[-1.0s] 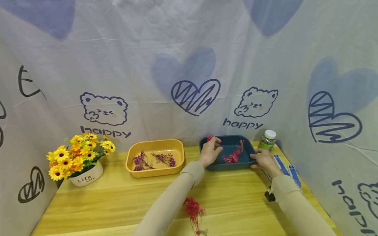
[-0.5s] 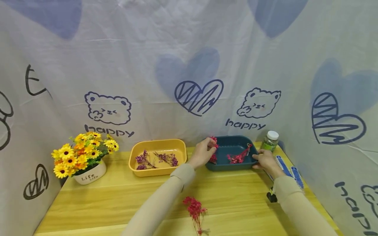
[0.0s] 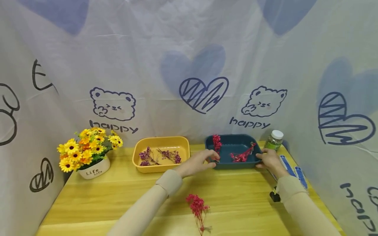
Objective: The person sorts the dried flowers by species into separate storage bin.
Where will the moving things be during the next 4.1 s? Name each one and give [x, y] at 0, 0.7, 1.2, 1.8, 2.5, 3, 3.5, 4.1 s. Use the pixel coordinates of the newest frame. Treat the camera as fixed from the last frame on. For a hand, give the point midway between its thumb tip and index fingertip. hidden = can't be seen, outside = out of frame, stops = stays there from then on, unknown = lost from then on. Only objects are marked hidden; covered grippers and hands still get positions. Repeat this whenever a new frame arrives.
red dried flower sprig with thin stems: [197, 207] [200, 211] [199, 212] [202, 210] [208, 188] [213, 164] [218, 154] [224, 144]
left hand: [215, 160] [204, 211] [199, 207] [199, 206] [206, 185] [211, 164] [217, 148] [222, 143]

